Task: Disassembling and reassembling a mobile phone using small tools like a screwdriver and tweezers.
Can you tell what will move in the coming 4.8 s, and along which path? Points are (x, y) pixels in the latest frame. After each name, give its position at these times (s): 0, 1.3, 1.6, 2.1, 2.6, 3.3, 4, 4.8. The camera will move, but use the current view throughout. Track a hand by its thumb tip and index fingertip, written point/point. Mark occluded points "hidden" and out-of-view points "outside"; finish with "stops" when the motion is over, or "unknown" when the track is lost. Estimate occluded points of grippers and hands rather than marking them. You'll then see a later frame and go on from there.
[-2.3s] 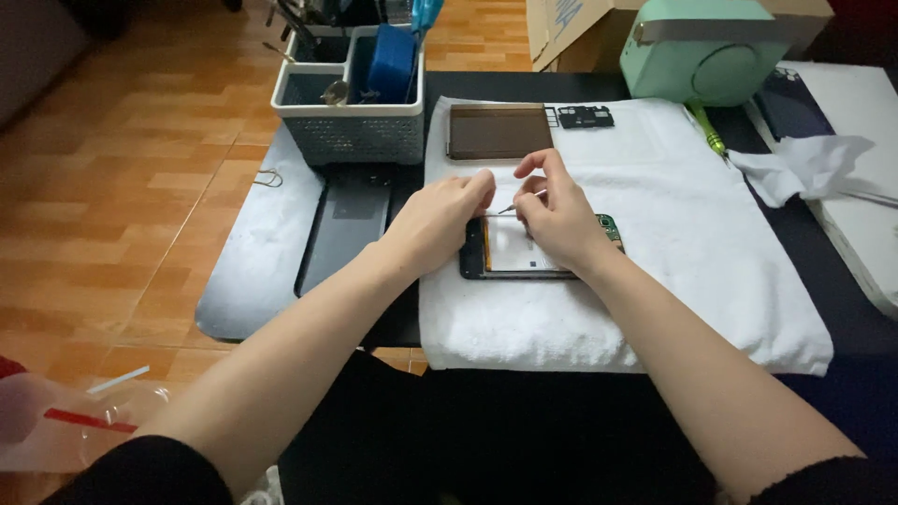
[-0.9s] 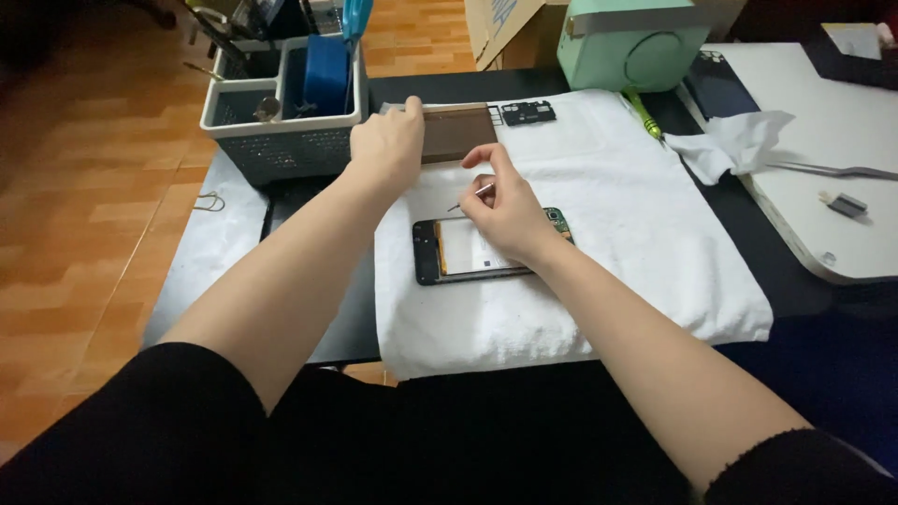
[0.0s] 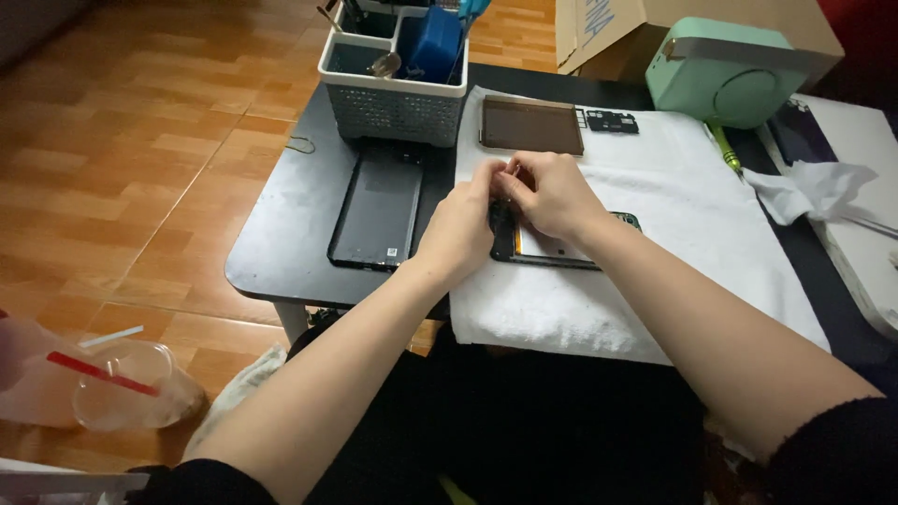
small silver precision screwdriver: (508, 171) hidden (498, 184) (508, 189) (509, 188) (509, 188) (532, 187) (555, 185)
left hand: (482, 213)/(504, 168) (486, 212)/(492, 158) (487, 215)/(489, 154) (486, 214)/(485, 148) (482, 211)/(486, 150) (485, 213)/(487, 151) (487, 213)/(488, 152) (496, 194)/(513, 156)
right hand: (498, 173)/(506, 186) (497, 173)/(507, 184) (506, 187)/(497, 178) (506, 182)/(496, 168) (505, 180)/(498, 166) (509, 185)/(496, 157) (512, 190)/(498, 168) (557, 189)/(548, 179)

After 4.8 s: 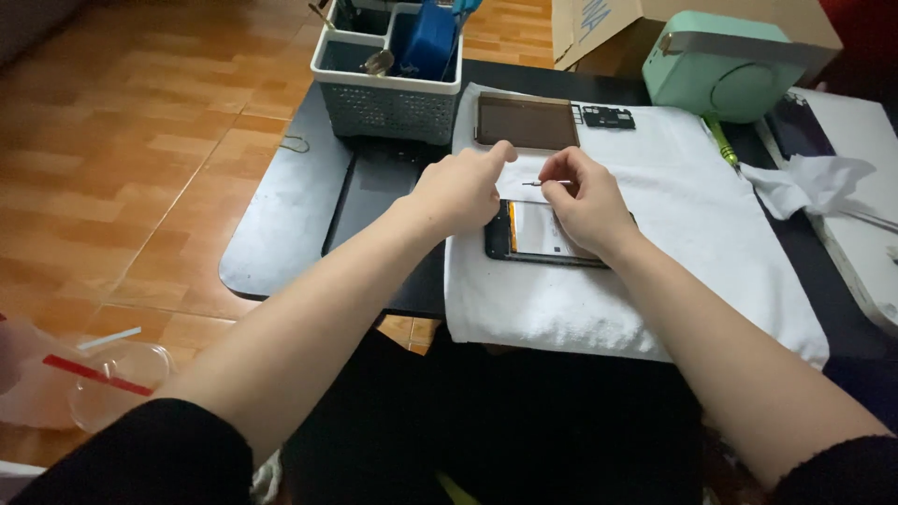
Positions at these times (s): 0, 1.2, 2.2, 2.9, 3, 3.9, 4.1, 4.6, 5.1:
left hand: (490, 192)/(507, 154) (493, 207)/(518, 175) (521, 170)/(519, 142) (540, 170)/(538, 143) (539, 170)/(536, 144) (537, 168)/(520, 155) (533, 167)/(517, 157) (481, 154)/(482, 144) (463, 182)/(477, 169)
right hand: (551, 186)/(542, 176) (545, 182)/(535, 173) (532, 174)/(527, 176) (532, 177)/(525, 182) (533, 175)/(524, 182) (540, 178)/(533, 179) (543, 175)/(536, 177) (529, 161)/(523, 167) (496, 124)/(491, 124)

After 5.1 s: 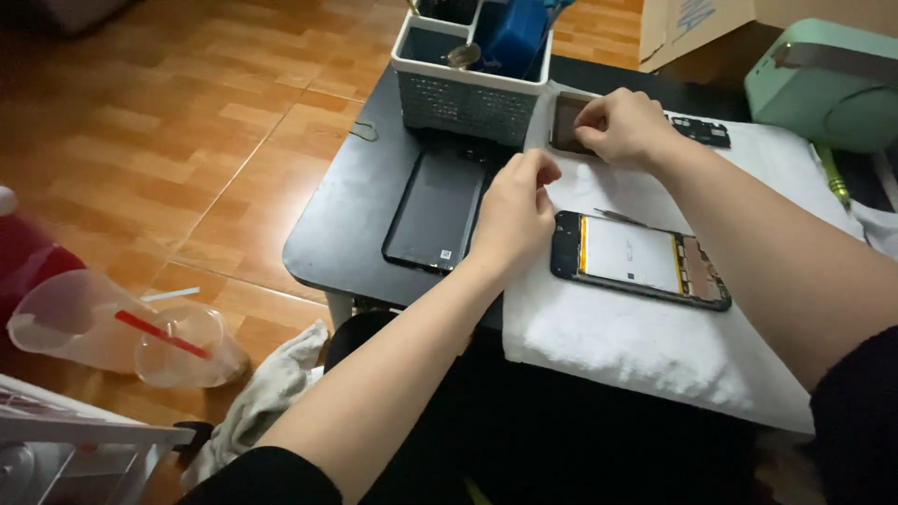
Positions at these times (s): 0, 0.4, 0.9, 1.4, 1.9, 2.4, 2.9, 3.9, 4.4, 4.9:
small silver precision screwdriver: (622, 217) (622, 217) (620, 221) (618, 192) (600, 217) (595, 215) (590, 211) hidden hidden hidden
left hand: (536, 193)/(554, 182) (540, 203)/(559, 196) (547, 207)/(564, 194) (557, 206)/(571, 192) (571, 209)/(573, 196) (569, 210)/(573, 198) (568, 210)/(572, 197) (567, 211)/(571, 198) (555, 207)/(567, 202) (553, 216)/(568, 210)
right hand: (578, 133)/(571, 131) (629, 209)/(629, 204) (614, 214)/(626, 218) (616, 194)/(628, 197) (591, 207)/(583, 212) (588, 200)/(582, 213) (578, 193)/(581, 211) (584, 204)/(590, 219) (570, 208)/(583, 223) (570, 219)/(577, 217)

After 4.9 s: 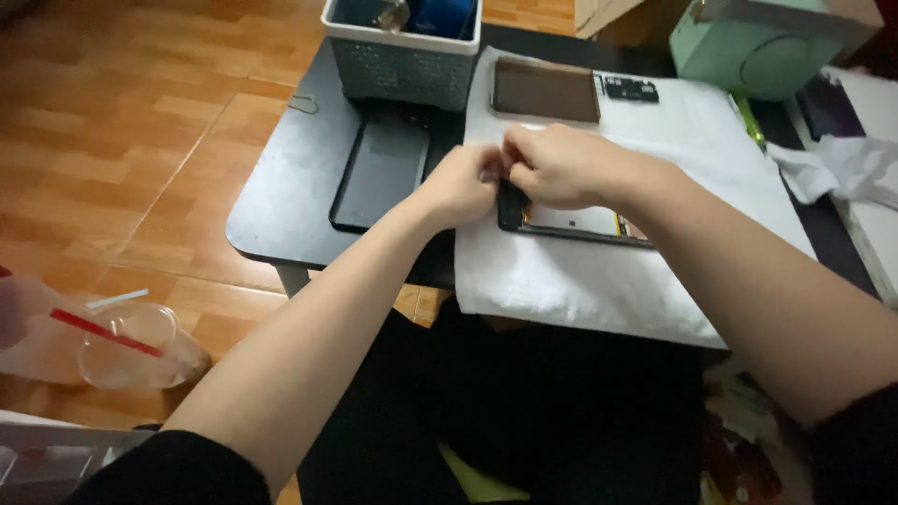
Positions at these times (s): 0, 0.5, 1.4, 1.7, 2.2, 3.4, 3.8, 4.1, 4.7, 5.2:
left hand: (498, 172)/(512, 166) (482, 174)/(515, 171) (482, 177)/(516, 175) (485, 179)/(515, 179) (486, 181)/(512, 180) (499, 186)/(515, 176) (501, 187)/(517, 176) (514, 189)/(520, 181) (511, 184)/(515, 179) (507, 183)/(507, 171)
right hand: (509, 167)/(517, 167) (521, 159)/(507, 140) (522, 167)/(506, 140) (512, 164)/(508, 146) (507, 170)/(511, 146) (516, 176)/(510, 156) (523, 178)/(513, 154) (541, 170)/(532, 141) (598, 166)/(589, 142) (593, 167)/(578, 150)

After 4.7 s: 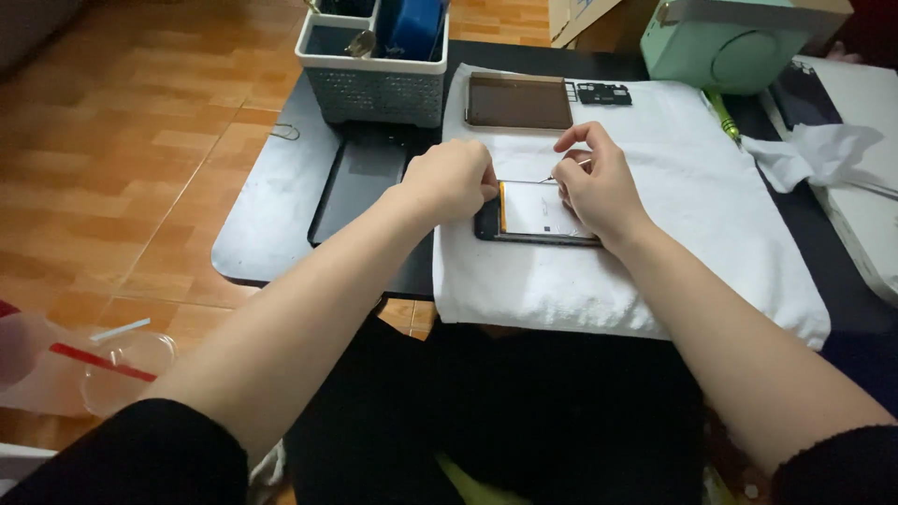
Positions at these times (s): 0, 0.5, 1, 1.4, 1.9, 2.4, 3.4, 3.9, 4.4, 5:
small silver precision screwdriver: (568, 170) (569, 171) (566, 172) (564, 170) (518, 170) (496, 191) (490, 191) (487, 191) hidden hidden
left hand: (486, 197)/(490, 191) (483, 196)/(482, 184) (469, 112)/(474, 84) (460, 118)/(470, 113) (462, 178)/(474, 150) (471, 189)/(481, 164) (479, 203)/(483, 177) (481, 198)/(486, 175) (480, 201)/(485, 175) (478, 210)/(481, 189)
right hand: (567, 173)/(556, 151) (563, 175)/(547, 160) (559, 169)/(549, 167) (557, 169)/(551, 162) (501, 174)/(512, 188) (475, 197)/(494, 210) (469, 206)/(501, 217) (474, 205)/(503, 221) (485, 219)/(493, 220) (482, 217)/(476, 198)

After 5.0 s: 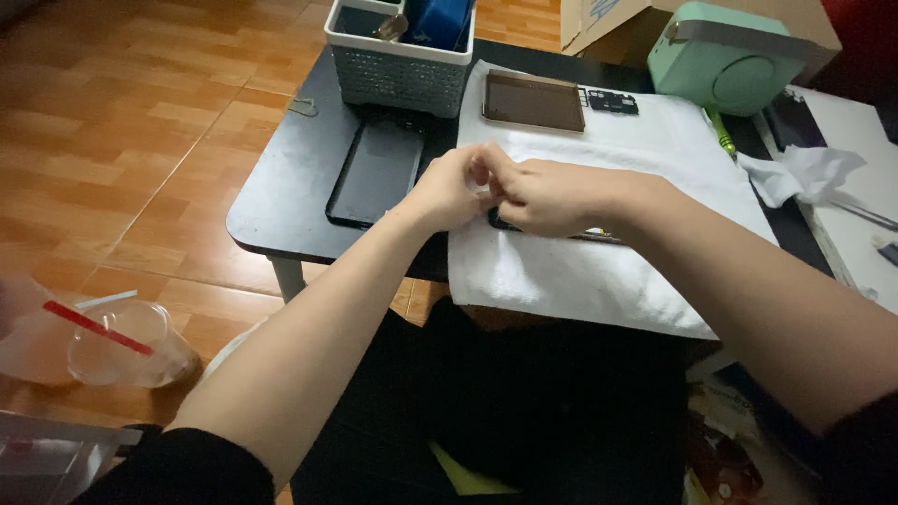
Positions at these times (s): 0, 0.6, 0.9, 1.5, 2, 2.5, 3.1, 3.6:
left hand: (492, 201)/(498, 181) (501, 201)/(496, 177) (505, 203)/(494, 180) (490, 213)/(504, 201) (487, 212)/(500, 208) (484, 213)/(496, 214) (489, 212)/(499, 213) (494, 224)/(500, 217)
right hand: (503, 204)/(497, 186) (494, 193)/(489, 177) (503, 205)/(492, 179) (502, 210)/(487, 186) (505, 200)/(499, 195) (501, 198)/(502, 188) (503, 198)/(497, 188) (583, 173)/(577, 146)

